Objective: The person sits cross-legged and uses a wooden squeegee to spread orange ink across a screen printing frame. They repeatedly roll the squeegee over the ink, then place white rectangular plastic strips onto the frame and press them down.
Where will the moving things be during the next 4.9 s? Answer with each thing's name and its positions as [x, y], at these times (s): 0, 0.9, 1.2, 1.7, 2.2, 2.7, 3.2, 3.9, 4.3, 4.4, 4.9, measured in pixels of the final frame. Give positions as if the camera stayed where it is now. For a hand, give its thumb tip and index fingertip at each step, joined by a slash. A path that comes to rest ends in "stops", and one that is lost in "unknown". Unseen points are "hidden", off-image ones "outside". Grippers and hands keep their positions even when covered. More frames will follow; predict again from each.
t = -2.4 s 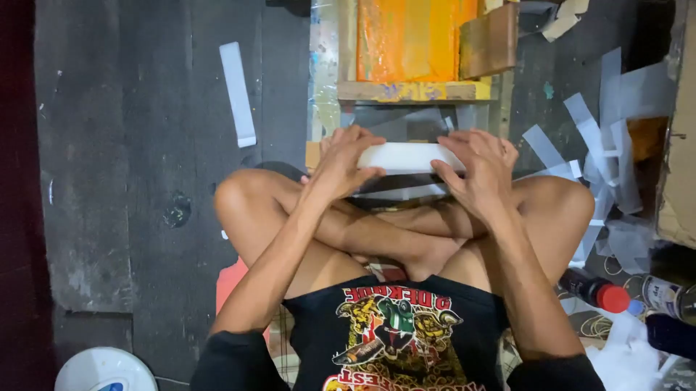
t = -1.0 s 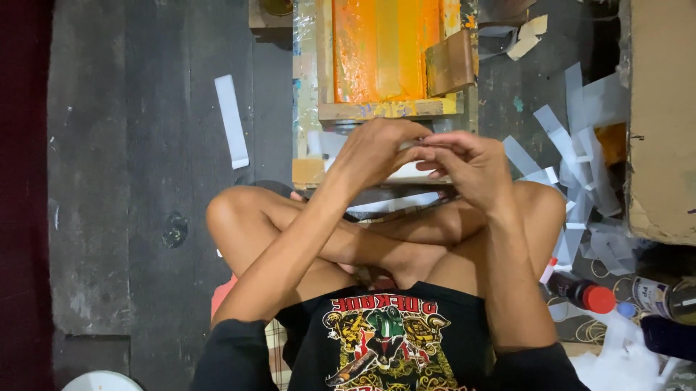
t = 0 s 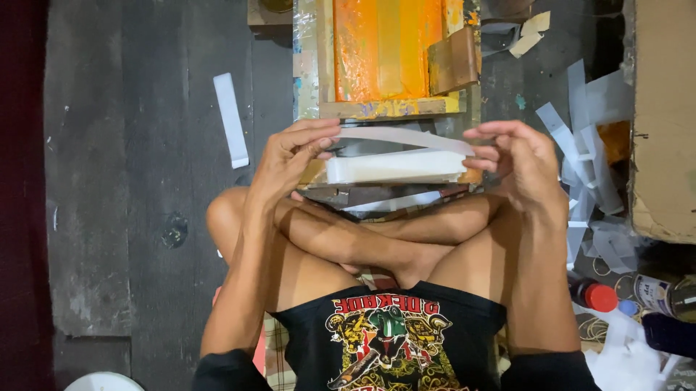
translucent plastic strip: [400, 136] [394, 134] [413, 136] [411, 136] [447, 158] [391, 131] [389, 148] [403, 113] [413, 119] [412, 137] [400, 148]
left hand: [331, 140]/[338, 128] [407, 149]/[411, 101] [391, 145]/[395, 150] [342, 132]/[347, 127] [373, 146]/[381, 145] [311, 134]/[322, 133] [326, 140]/[335, 138] [338, 141]/[346, 126] [392, 183]/[397, 166] [402, 175]/[406, 162] [375, 112]/[379, 113]
right hand: [497, 137]/[483, 131] [423, 131]/[426, 120] [462, 126]/[468, 114] [490, 130]/[494, 119] [391, 147]/[388, 139] [490, 125]/[486, 118] [461, 134]/[454, 122] [471, 106]/[467, 95] [426, 104]/[411, 96] [430, 100]/[398, 99] [411, 153]/[412, 138]

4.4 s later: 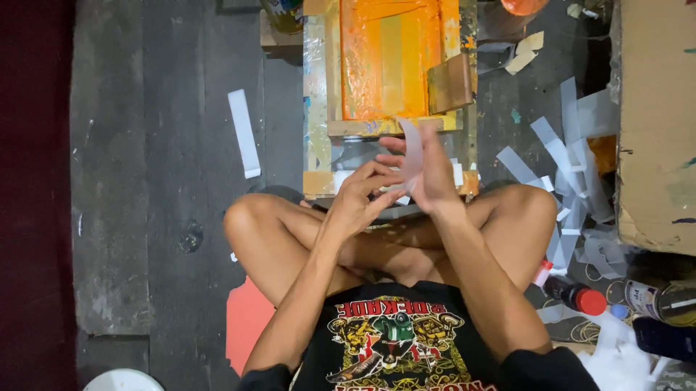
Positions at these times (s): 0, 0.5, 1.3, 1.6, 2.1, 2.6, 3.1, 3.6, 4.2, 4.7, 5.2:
translucent plastic strip: [412, 155] [401, 164] [404, 124] [395, 94] [392, 91] [392, 115] hidden hidden hidden hidden hidden
wooden screen printing frame: [391, 59] [391, 59] [395, 36] [398, 12] [399, 13] [393, 45] [392, 63] [393, 55] stops
wooden squeegee: [449, 84] [449, 84] [449, 84] [449, 84] [449, 84] [449, 84] [449, 84] [449, 84] [449, 84] [451, 81] [388, 19]
left hand: [402, 191]/[406, 181] [379, 134]/[382, 134] [331, 92]/[313, 68] [324, 59]/[310, 36] [325, 53]/[306, 32] [336, 105]/[318, 82] [341, 138]/[329, 115] [365, 185]/[363, 148] [363, 195]/[367, 174] [373, 104]/[365, 90] [364, 35]/[357, 10]
right hand: [428, 125]/[399, 122] [411, 170]/[412, 156] [415, 129]/[415, 122] [409, 148]/[404, 140] [397, 145]/[392, 138] [421, 146]/[422, 156] [421, 160]/[414, 157] [416, 194]/[421, 157] [430, 192]/[428, 170] [445, 94]/[463, 94] [400, 20]/[394, 8]

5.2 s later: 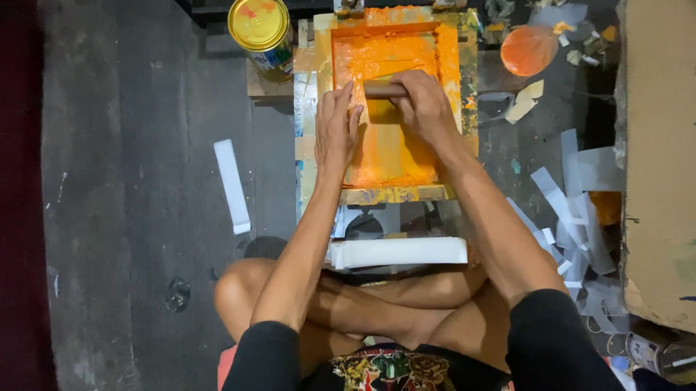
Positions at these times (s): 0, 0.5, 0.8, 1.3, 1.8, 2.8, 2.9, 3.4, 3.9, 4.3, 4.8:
wooden squeegee: [385, 96] [392, 196] [407, 281] [409, 288] [390, 93] [416, 278] [414, 278] [402, 208] [394, 71] [397, 108] [405, 272]
left hand: [359, 106]/[351, 82] [365, 153]/[375, 142] [370, 189]/[371, 184] [370, 192]/[370, 186] [358, 91]/[369, 82] [362, 189]/[370, 182] [364, 192]/[369, 186] [366, 172]/[362, 161] [364, 96]/[365, 83] [350, 117]/[364, 109] [360, 191]/[365, 186]
right hand: [397, 95]/[391, 84] [404, 159]/[388, 150] [410, 196]/[397, 182] [403, 198]/[400, 187] [407, 89]/[400, 79] [411, 195]/[406, 192] [407, 196]/[407, 190] [400, 171]/[405, 141] [400, 91]/[407, 62] [411, 112]/[404, 106] [409, 187]/[407, 182]

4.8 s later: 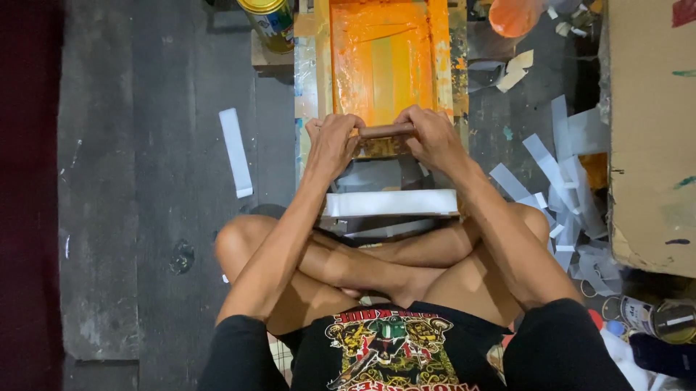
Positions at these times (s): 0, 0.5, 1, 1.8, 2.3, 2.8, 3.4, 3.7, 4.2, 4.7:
wooden squeegee: [385, 134] [381, 112] [380, 45] [383, 127] [381, 118] [378, 55] [379, 90] [382, 132] [383, 115] [379, 52]
left hand: [356, 139]/[361, 132] [355, 126]/[356, 102] [347, 57]/[355, 34] [355, 135]/[358, 121] [360, 133]/[357, 111] [347, 69]/[353, 45] [345, 87]/[358, 85] [354, 136]/[360, 129] [360, 131]/[355, 104] [352, 68]/[354, 41]
right hand: [402, 133]/[400, 126] [394, 124]/[393, 87] [392, 55]/[396, 18] [402, 125]/[397, 119] [395, 128]/[398, 90] [392, 63]/[397, 33] [403, 94]/[398, 83] [404, 128]/[403, 126] [396, 130]/[402, 93] [391, 65]/[399, 33]

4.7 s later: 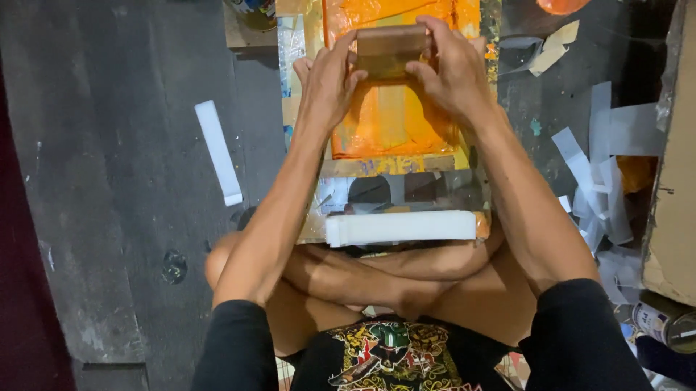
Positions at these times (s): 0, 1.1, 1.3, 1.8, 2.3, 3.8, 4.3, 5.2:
wooden squeegee: [390, 49] [397, 182] [397, 164] [389, 63] [390, 68] [382, 45] [388, 136] [388, 113]
left hand: [356, 69]/[358, 34] [363, 163]/[360, 150] [365, 157]/[362, 129] [355, 82]/[361, 54] [339, 73]/[357, 63] [343, 57]/[355, 43] [356, 131]/[359, 117] [360, 121]/[357, 101]
right hand: [406, 66]/[419, 24] [417, 161]/[420, 146] [412, 151]/[424, 114] [407, 74]/[419, 31] [417, 70]/[417, 57] [421, 51]/[413, 35] [419, 122]/[413, 116] [399, 119]/[405, 84]

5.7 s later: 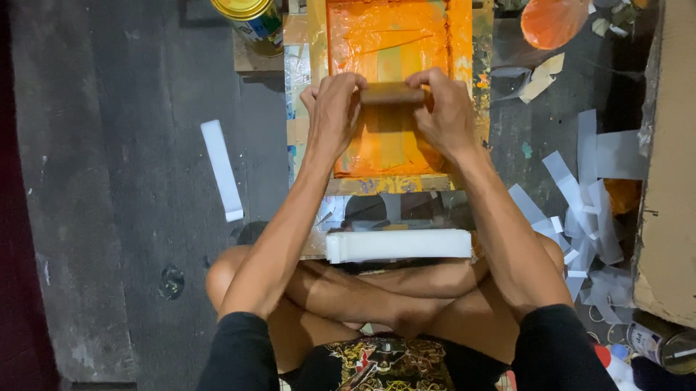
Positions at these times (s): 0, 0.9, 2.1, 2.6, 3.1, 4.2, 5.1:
translucent plastic strip: hidden hidden hidden [393, 175] [392, 185] [301, 216] [222, 168]
wooden screen printing frame: [389, 83] [389, 83] [391, 104] [397, 84] [398, 86] [399, 96] [399, 96]
wooden squeegee: [390, 97] [423, 225] [500, 130] stops
left hand: [349, 99]/[364, 87] [377, 192]/[353, 155] [343, 218]/[311, 167] [325, 193]/[268, 147] [326, 197]/[269, 149] [252, 209]/[301, 224] [217, 182]/[218, 177]
right hand: [418, 100]/[415, 84] [406, 192]/[406, 182] [453, 227]/[456, 228] [401, 218]/[391, 201] [405, 214]/[400, 213] [298, 212]/[310, 186] [236, 187]/[234, 184]

